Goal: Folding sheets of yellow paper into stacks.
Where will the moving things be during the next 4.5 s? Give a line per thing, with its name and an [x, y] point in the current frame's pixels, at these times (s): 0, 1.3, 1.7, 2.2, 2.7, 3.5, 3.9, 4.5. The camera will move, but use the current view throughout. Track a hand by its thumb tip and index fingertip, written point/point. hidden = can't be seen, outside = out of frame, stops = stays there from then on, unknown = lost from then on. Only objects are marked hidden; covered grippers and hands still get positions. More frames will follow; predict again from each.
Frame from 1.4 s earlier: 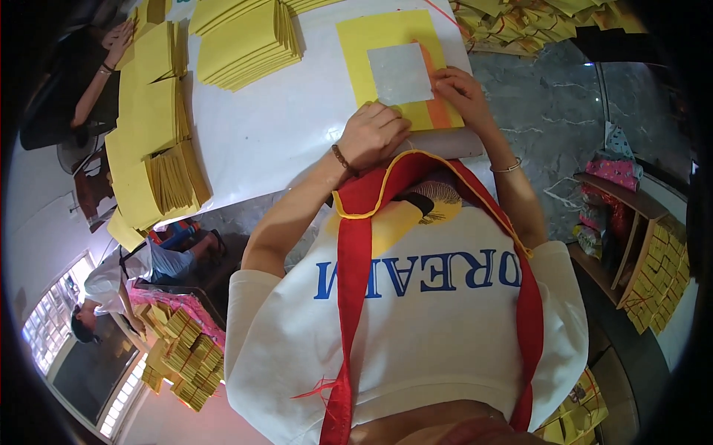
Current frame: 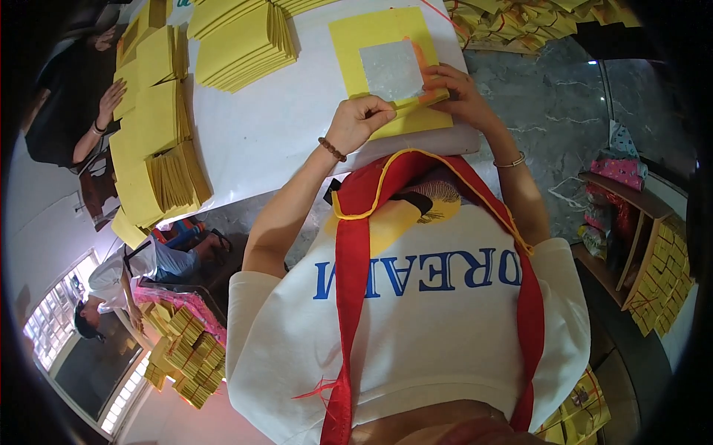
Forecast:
yellow paper sheet with silver foil: [387, 69] [386, 66] [386, 65] [386, 65] [392, 76] [400, 81] [395, 77] [399, 75]
left hand: [389, 115]/[387, 114] [396, 136]/[411, 113] [394, 136]/[409, 112] [389, 117]/[390, 100] [359, 101]/[374, 86] [370, 97]/[365, 91] [367, 91]/[364, 83] [394, 88]/[387, 60]
right hand: [436, 105]/[427, 89] [437, 89]/[427, 82] [436, 91]/[426, 78] [431, 92]/[425, 75] [433, 95]/[431, 79] [430, 94]/[428, 83] [430, 87]/[437, 71] [428, 84]/[434, 69]

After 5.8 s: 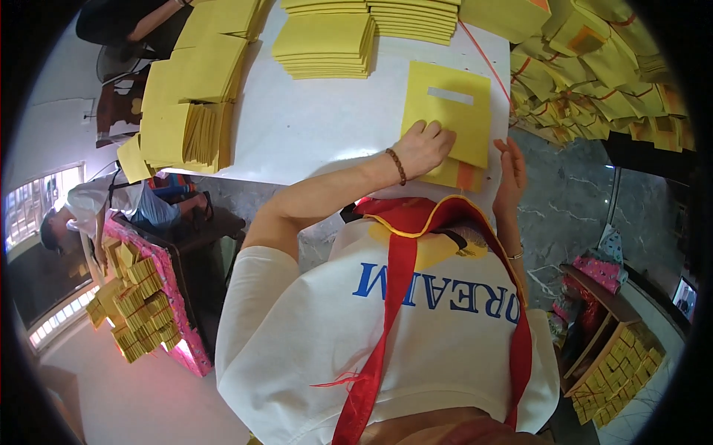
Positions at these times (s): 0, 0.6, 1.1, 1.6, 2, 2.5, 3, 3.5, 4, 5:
yellow paper sheet with silver foil: [448, 131] [337, 118] stops
yellow paper sheet with silver foil: hidden [444, 124] [444, 124] [443, 123] [442, 120] [442, 119] [443, 129] [442, 146] [441, 132] [442, 129]
left hand: [437, 153]/[452, 136] [334, 140]/[338, 120] [332, 133]/[337, 121] [433, 178]/[437, 168] [436, 164]/[434, 162] [436, 158]/[435, 158] [408, 150]/[429, 126] [403, 165]/[423, 159] [416, 133]/[409, 119] [454, 153]/[463, 125]
right hand: [502, 154]/[503, 136] [491, 154]/[490, 142] [492, 151]/[491, 141] [471, 153]/[472, 146] [476, 149]/[472, 146] [478, 156]/[472, 149] [471, 161]/[470, 147] [470, 181]/[470, 167] [470, 151]/[479, 132] [468, 148]/[478, 131]

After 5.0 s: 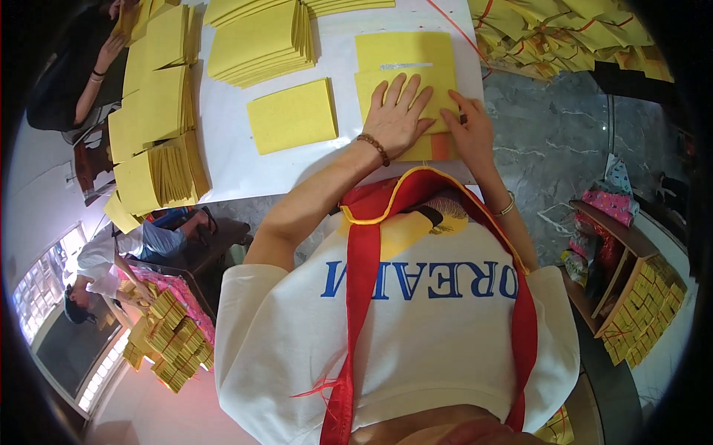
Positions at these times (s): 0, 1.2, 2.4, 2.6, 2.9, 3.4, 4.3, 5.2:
yellow paper sheet with silver foil: [408, 101] [297, 105] [291, 117] stops
yellow paper sheet with silver foil: hidden [408, 97] [408, 97] [407, 94] [406, 92] [406, 92] [408, 117] [408, 99]
left hand: [428, 122]/[429, 91] [312, 134]/[309, 104] [394, 154]/[400, 137] [413, 159]/[416, 146] [412, 144]/[411, 140] [412, 134]/[409, 132] [371, 149]/[382, 134] [372, 102]/[358, 86]
right hand: [441, 115]/[449, 94] [484, 109]/[480, 95] [448, 125]/[446, 116] [448, 123]/[445, 115] [454, 119]/[446, 116] [453, 125]/[448, 118] [450, 148]/[442, 136] [442, 115]/[445, 97]

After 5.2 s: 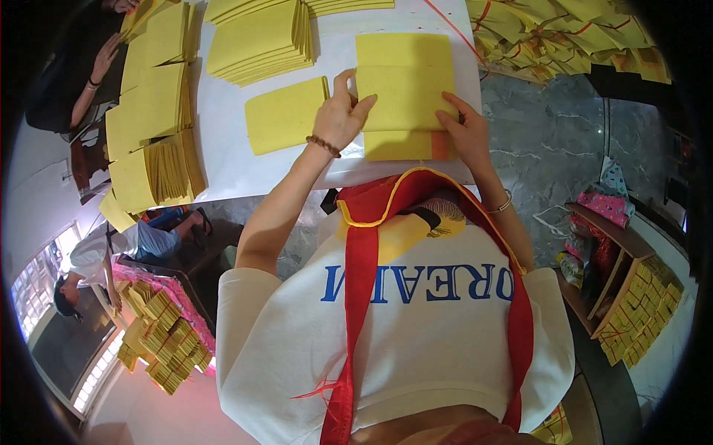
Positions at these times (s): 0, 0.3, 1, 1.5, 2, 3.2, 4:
yellow paper sheet with silver foil: [405, 98] [406, 99] [408, 102] [407, 97] [290, 114] stops
left hand: [369, 100]/[356, 84] [426, 116]/[430, 85] [411, 115]/[413, 86] [407, 117]/[417, 91] [297, 137]/[298, 109] [407, 145]/[408, 137] [387, 113]/[395, 110]
right hand: [439, 114]/[443, 96] [438, 114]/[442, 95] [422, 119]/[428, 91] [463, 107]/[466, 85] [462, 112]/[459, 101] [446, 115]/[443, 109] [444, 124]/[442, 114]

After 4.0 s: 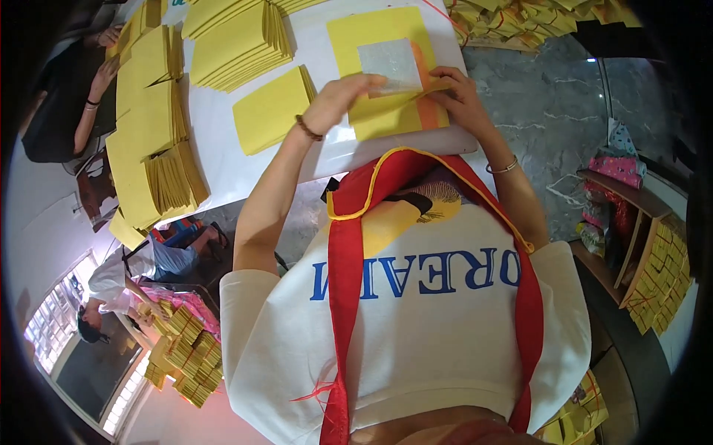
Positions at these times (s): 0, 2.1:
left hand: [371, 92]/[379, 88] [363, 90]/[330, 57]
right hand: [432, 95]/[429, 86] [425, 92]/[424, 70]

